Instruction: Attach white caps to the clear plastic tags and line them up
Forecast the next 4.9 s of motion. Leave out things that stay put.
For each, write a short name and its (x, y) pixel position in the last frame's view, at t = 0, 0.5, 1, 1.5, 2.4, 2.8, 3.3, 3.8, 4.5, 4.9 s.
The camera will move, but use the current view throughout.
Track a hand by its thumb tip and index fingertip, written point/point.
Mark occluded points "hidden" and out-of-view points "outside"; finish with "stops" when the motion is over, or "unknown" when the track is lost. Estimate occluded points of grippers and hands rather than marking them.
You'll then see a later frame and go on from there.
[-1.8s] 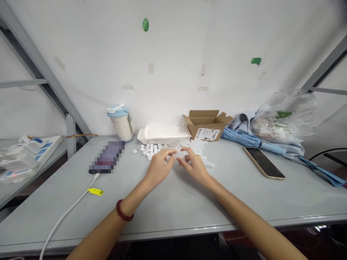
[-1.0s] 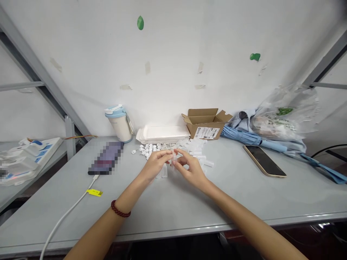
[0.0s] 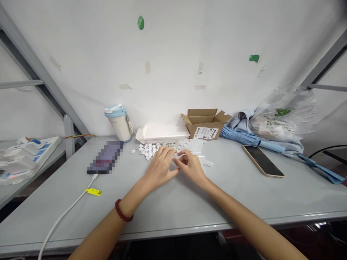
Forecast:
clear plastic tag: (175, 160) (170, 168) stops
left hand: (176, 166)/(180, 154) (171, 177)/(173, 157) (170, 175)/(173, 158) (167, 175)/(175, 155) (159, 154)/(165, 151) (166, 156)/(169, 160) (164, 150)/(167, 146) (159, 141)/(166, 142) (154, 137)/(166, 143) (155, 139)/(164, 141)
right hand: (174, 159)/(177, 156) (176, 166)/(171, 168) (174, 167)/(170, 167) (174, 166)/(169, 167) (185, 156)/(180, 155) (183, 157)/(181, 158) (183, 159)/(179, 159) (182, 159)/(179, 159) (183, 155)/(180, 155) (181, 153)/(178, 150)

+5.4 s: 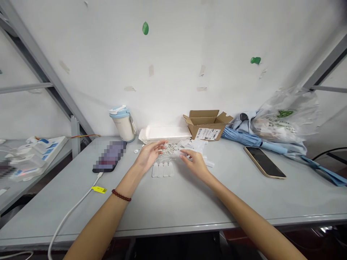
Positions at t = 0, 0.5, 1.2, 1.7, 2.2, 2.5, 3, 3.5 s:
clear plastic tag: (182, 154) (179, 153) (177, 154) (175, 156) (176, 156) (177, 153) (177, 159) (177, 167)
small white cap: (164, 144) (173, 148) (173, 151) (172, 151) (174, 151) hidden hidden hidden
left hand: (161, 142)/(166, 142) (170, 147)/(174, 147) (174, 152)/(172, 151) (174, 154)/(171, 153) (175, 154)/(173, 153) (174, 156)/(177, 150) (179, 166)/(181, 156) (176, 175)/(178, 163)
right hand: (182, 156)/(178, 151) (180, 154)/(178, 151) (178, 156)/(177, 154) (174, 161)/(176, 155) (176, 161)/(174, 150) (179, 157)/(179, 153) (178, 158)/(179, 157) (181, 164)/(179, 170)

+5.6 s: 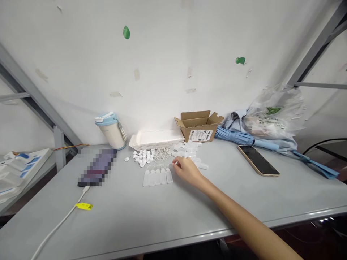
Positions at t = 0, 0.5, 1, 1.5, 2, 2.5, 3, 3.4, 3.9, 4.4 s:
small white cap: hidden hidden hidden hidden (157, 148) (161, 149) (163, 151) (160, 149) (163, 156) (162, 157)
right hand: (176, 165)/(173, 168) (182, 155)/(177, 156) (180, 160)/(175, 159) (179, 162)/(176, 163) (179, 156)/(174, 156) (177, 157)/(175, 153) (176, 156)/(176, 153) (177, 155)/(176, 152) (175, 157)/(175, 154) (177, 154)/(177, 152)

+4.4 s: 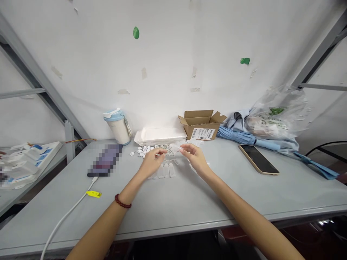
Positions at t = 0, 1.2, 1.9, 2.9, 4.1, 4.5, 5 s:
clear plastic tag: (177, 149) (174, 151) (175, 152) (176, 154) (176, 165) (176, 165) (176, 168)
small white cap: (165, 152) (168, 147) (173, 146) hidden hidden hidden hidden
left hand: (166, 154)/(169, 154) (167, 156)/(170, 147) (171, 161)/(175, 145) (172, 160)/(178, 148) (180, 173)/(178, 158) (179, 175)/(179, 159) (176, 178)/(177, 158)
right hand: (180, 150)/(180, 148) (179, 151)/(178, 150) (177, 154)/(176, 148) (176, 154)/(176, 150) (179, 161)/(179, 165) (179, 164)/(181, 171) (178, 165)/(177, 170)

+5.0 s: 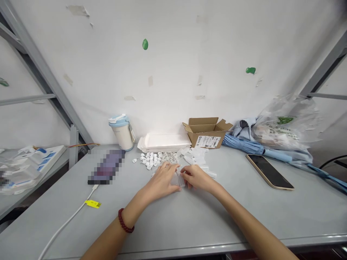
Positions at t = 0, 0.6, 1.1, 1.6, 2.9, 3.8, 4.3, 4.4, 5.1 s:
clear plastic tag: hidden hidden hidden (203, 182) (185, 167) (180, 166) (179, 167) (179, 167) (175, 171)
left hand: (180, 189)/(182, 167) (180, 186)/(182, 171) (181, 186)/(182, 169) (162, 161)/(168, 162) (175, 162)/(175, 166) (178, 167)/(178, 165) (177, 165)/(176, 167) (177, 164)/(175, 168) (172, 166)/(169, 176)
right hand: (183, 174)/(181, 179) (183, 177)/(181, 180) (184, 176)/(183, 180) (198, 177)/(199, 177) (183, 169)/(182, 167) (182, 169)/(176, 167) (183, 169)/(176, 166) (183, 169)/(176, 165) (179, 173)/(171, 167)

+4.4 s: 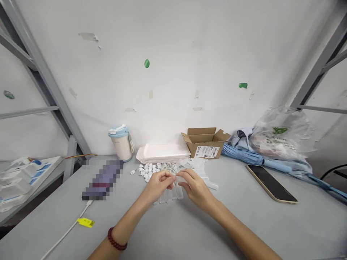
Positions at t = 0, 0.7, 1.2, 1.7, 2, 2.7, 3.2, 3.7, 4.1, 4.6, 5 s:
clear plastic tag: (178, 179) (175, 183) (176, 182) (182, 179) (182, 179) (181, 179) (182, 180) (184, 185) (184, 188) (184, 190) (184, 191)
left hand: (176, 176)/(174, 181) (172, 178)/(168, 189) (172, 179)/(171, 188) (164, 164)/(170, 163) (181, 184)/(181, 171) (180, 185)/(184, 174) (183, 189)/(186, 176) (185, 190)/(187, 178) (184, 194)/(189, 185) stops
right hand: (183, 181)/(175, 177) (178, 185)/(171, 180) (177, 184)/(170, 178) (181, 172)/(178, 174) (181, 172)/(179, 174) (180, 174)/(182, 173) (184, 177)/(184, 176) (184, 179)/(183, 183) (185, 183)/(184, 185) stops

